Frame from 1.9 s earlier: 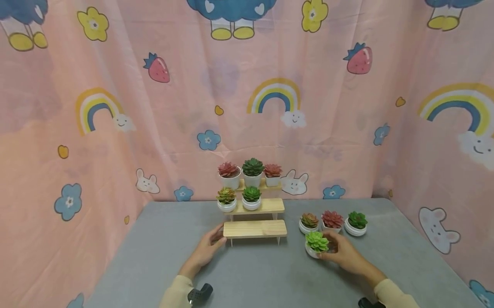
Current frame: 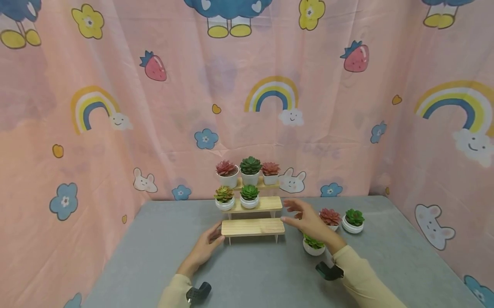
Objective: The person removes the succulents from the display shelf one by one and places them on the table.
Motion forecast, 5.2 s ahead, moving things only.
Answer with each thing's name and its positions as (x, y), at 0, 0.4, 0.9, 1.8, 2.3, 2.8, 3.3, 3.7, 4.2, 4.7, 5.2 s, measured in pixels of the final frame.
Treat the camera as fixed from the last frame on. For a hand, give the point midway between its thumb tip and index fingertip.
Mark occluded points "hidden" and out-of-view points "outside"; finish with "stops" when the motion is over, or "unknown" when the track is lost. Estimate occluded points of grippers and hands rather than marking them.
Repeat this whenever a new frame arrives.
dark green succulent in round white pot: (249, 196) (249, 196) (249, 196) (249, 196) (251, 197) (266, 202) (293, 211) (311, 217) (325, 223) (336, 229) (343, 236)
right hand: (288, 208) (276, 203) (264, 198) (256, 195) (259, 195) (272, 200) (298, 208) (318, 213) (330, 219) (342, 226) (349, 233)

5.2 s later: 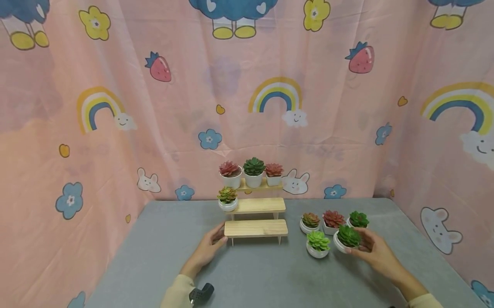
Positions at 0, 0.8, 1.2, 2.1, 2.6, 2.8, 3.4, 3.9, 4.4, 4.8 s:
right hand: (353, 236) (352, 241) (352, 241) (346, 223) (316, 212) (306, 210) (277, 207) (260, 203) (245, 199) (239, 199)

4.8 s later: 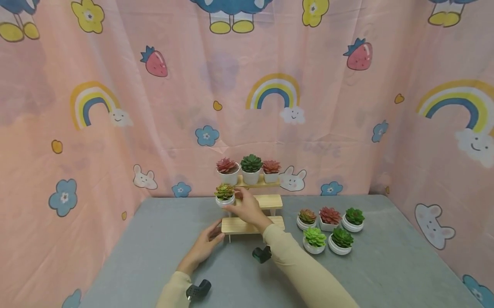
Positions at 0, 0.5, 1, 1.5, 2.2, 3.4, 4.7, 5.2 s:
yellow-green succulent in round white pot: (225, 195) (224, 195) (225, 195) (227, 197) (239, 200) (293, 210) (346, 220) (361, 224)
right hand: (236, 196) (234, 195) (233, 194) (235, 195) (247, 199) (299, 208) (349, 217) (364, 222)

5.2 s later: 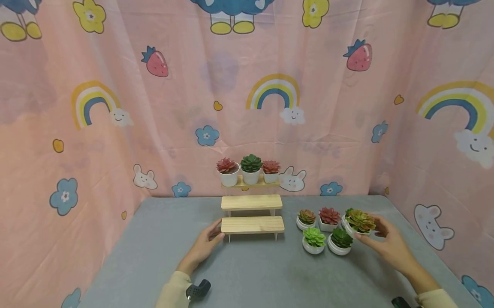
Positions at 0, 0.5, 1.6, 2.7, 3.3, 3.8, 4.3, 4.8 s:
yellow-green succulent in round white pot: (360, 224) (370, 227) (370, 240) stops
right hand: (364, 223) (373, 226) (376, 237) (375, 237) (376, 235) (380, 228) (375, 218) (355, 207)

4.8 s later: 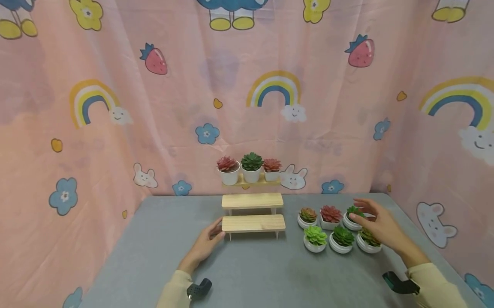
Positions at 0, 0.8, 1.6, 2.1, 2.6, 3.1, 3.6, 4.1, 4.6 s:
pink succulent in square white pot: (272, 169) (272, 169) (272, 169) (273, 171) (281, 175) (284, 180) (288, 185) (292, 189) (297, 198)
right hand: (357, 205) (315, 186) (284, 168) (282, 171) (288, 175) (292, 180) (295, 184) (300, 188) (305, 198)

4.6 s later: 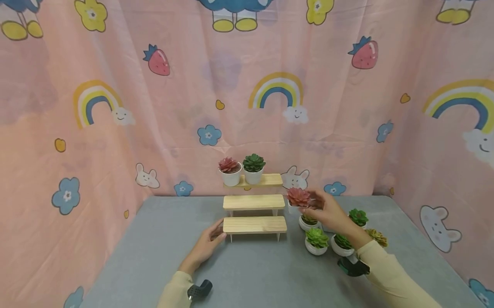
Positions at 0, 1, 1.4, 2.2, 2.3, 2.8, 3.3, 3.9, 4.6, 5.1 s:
pink succulent in square white pot: (299, 200) (308, 216) (313, 223) (324, 239) (326, 240) (329, 251) (329, 258) (327, 264) stops
right hand: (307, 200) (316, 213) (321, 221) (332, 234) (333, 236) (336, 246) (336, 254) (335, 260) stops

